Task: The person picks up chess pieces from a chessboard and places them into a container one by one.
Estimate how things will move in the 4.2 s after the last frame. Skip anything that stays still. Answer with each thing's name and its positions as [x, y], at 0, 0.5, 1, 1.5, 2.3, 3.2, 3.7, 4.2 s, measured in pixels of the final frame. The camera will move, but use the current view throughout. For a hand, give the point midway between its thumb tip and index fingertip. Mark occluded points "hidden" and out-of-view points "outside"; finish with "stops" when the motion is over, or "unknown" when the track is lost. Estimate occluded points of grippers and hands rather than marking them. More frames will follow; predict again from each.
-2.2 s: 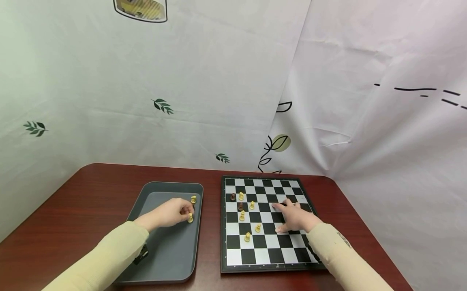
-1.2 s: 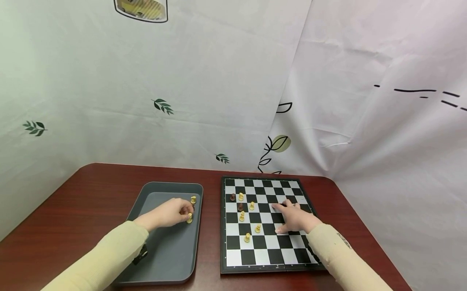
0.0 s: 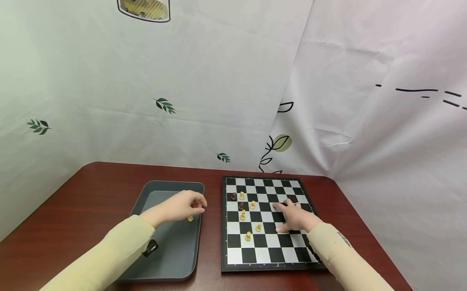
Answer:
left hand: [201, 212] [231, 215] [248, 227] [249, 237] [247, 239] [246, 239] [248, 238] [249, 236]

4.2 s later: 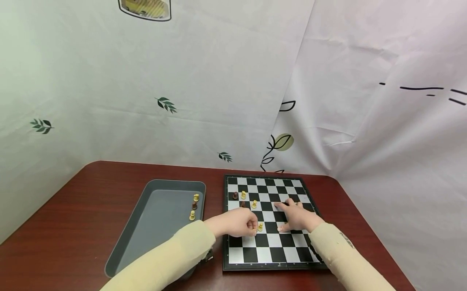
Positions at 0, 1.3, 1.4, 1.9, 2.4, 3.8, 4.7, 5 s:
cream chess pawn: hidden [237, 217] [233, 216] hidden hidden [191, 227] stops
left hand: [250, 236] [234, 219] [230, 218] [209, 220] [197, 221] [187, 231] stops

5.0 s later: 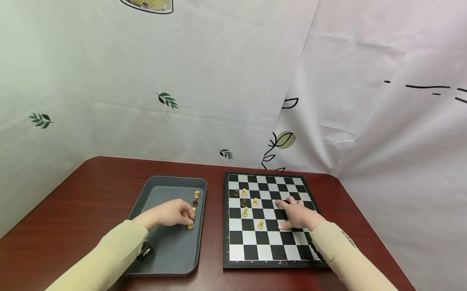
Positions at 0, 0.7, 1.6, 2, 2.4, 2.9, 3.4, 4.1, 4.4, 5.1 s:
left hand: [188, 226] [192, 219] [207, 212] [224, 210] [239, 208] [248, 207] [245, 210] stops

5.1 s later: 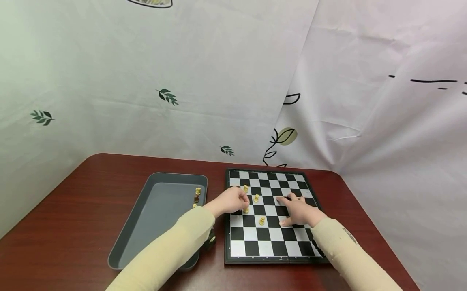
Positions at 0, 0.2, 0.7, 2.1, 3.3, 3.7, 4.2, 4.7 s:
cream chess piece: [247, 209] [247, 207] [246, 205] [209, 188] [189, 189] stops
left hand: [244, 208] [246, 207] [245, 206] [205, 189] [185, 190] stops

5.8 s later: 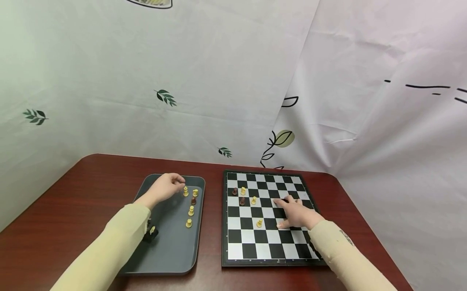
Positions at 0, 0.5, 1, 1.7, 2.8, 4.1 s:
left hand: [179, 187] [193, 184] [216, 187] [252, 204] [259, 224] [259, 226]

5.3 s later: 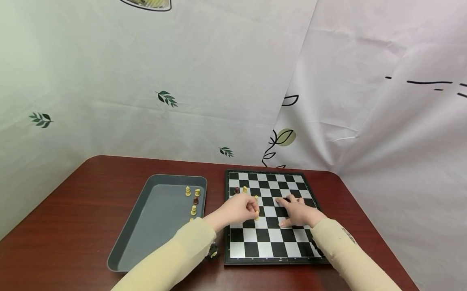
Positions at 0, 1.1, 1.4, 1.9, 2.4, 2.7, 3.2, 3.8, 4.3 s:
cream chess pawn: [257, 216] [200, 202] [184, 202] [179, 201] [183, 199] stops
left hand: [255, 217] [195, 203] [178, 203] [173, 203] [177, 201] stops

